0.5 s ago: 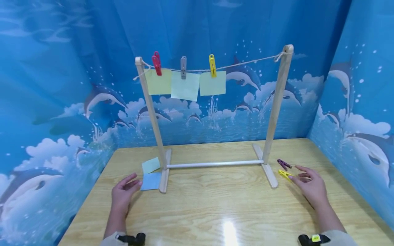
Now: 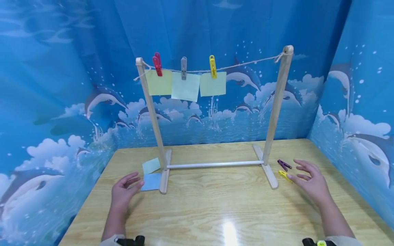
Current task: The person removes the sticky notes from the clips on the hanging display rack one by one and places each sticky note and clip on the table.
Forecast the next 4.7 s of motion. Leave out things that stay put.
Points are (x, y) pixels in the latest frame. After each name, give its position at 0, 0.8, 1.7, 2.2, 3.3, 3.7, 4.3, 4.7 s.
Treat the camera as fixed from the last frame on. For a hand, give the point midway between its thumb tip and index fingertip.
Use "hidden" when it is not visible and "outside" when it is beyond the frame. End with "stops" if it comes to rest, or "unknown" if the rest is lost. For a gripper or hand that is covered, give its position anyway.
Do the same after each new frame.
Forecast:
left hand: (139, 177) (147, 172) (161, 160) (171, 153) (192, 132) (199, 125) (202, 114) (206, 105)
right hand: (291, 167) (283, 163) (275, 151) (267, 143) (255, 118) (249, 103) (231, 81) (225, 69)

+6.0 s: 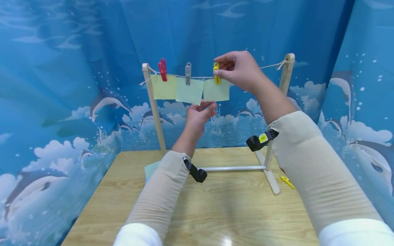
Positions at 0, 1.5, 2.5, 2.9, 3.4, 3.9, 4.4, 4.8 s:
pale green sticky note: (217, 90) (221, 103) (215, 115) (208, 122) (196, 130) (186, 138) (177, 141) (175, 147)
yellow clothespin: (217, 73) (233, 70) (248, 94) (253, 107) (260, 121) (267, 130) (270, 140) (272, 145)
left hand: (212, 101) (216, 110) (206, 120) (198, 126) (188, 134) (178, 137) (171, 144) (167, 151)
right hand: (214, 66) (235, 62) (250, 91) (256, 105) (264, 119) (272, 129) (275, 139) (277, 144)

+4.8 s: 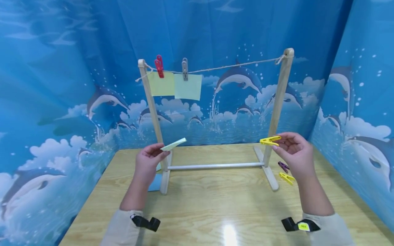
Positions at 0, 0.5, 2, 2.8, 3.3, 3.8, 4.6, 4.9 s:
pale green sticky note: (173, 144) (166, 146) (141, 165) (134, 170) (132, 173) (133, 174) stops
yellow clothespin: (270, 141) (271, 145) (291, 160) (300, 164) (303, 171) (302, 174) (300, 177) (300, 177)
left hand: (166, 148) (160, 152) (131, 169) (125, 175) (122, 177) (123, 181) stops
right hand: (276, 140) (276, 145) (295, 162) (302, 168) (307, 175) (307, 177) stops

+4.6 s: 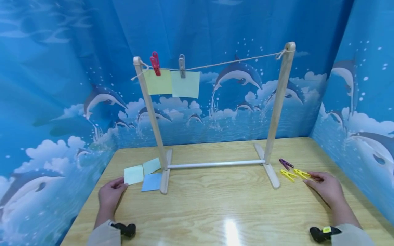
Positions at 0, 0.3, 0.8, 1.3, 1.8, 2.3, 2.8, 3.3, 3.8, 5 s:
left hand: (124, 183) (124, 182) (122, 181) (126, 177) (129, 171) (135, 166) (138, 160) (145, 154) (153, 149) (167, 132)
right hand: (307, 176) (307, 175) (312, 172) (305, 165) (301, 159) (295, 158) (291, 155) (282, 150) (275, 142) (246, 121)

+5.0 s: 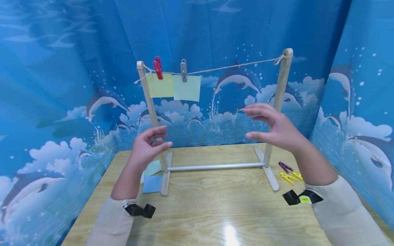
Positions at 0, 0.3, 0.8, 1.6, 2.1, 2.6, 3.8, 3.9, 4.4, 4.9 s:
pale green sticky note: (187, 88) (187, 88) (187, 88) (187, 88) (187, 88) (187, 88) (183, 89) (183, 89) (185, 93) (187, 96)
gray clothespin: (183, 70) (183, 70) (183, 70) (183, 70) (183, 70) (183, 70) (185, 74) (186, 73) (189, 68) (200, 69)
left hand: (168, 134) (172, 130) (175, 122) (183, 111) (186, 106) (188, 101) (183, 99) (184, 99) (184, 102) (183, 106)
right hand: (245, 124) (242, 118) (232, 108) (211, 95) (199, 82) (189, 66) (185, 67) (186, 66) (191, 60) (204, 63)

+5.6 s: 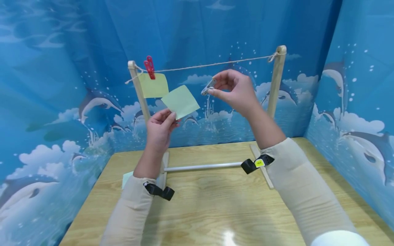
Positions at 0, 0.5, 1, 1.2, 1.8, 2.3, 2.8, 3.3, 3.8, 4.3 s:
pale green sticky note: (180, 103) (183, 110) (182, 117) (181, 120) (179, 131) (175, 139) (166, 147) (155, 154) (142, 163) (130, 168)
gray clothespin: (209, 86) (217, 99) (228, 109) (233, 113) (240, 128) (247, 137) (255, 145) (266, 150) (281, 157) (294, 162)
left hand: (174, 110) (172, 115) (171, 121) (170, 123) (167, 134) (163, 142) (155, 150) (144, 157) (132, 167) (120, 175)
right hand: (211, 84) (220, 97) (232, 106) (236, 111) (245, 126) (253, 137) (261, 144) (272, 149) (286, 157) (300, 163)

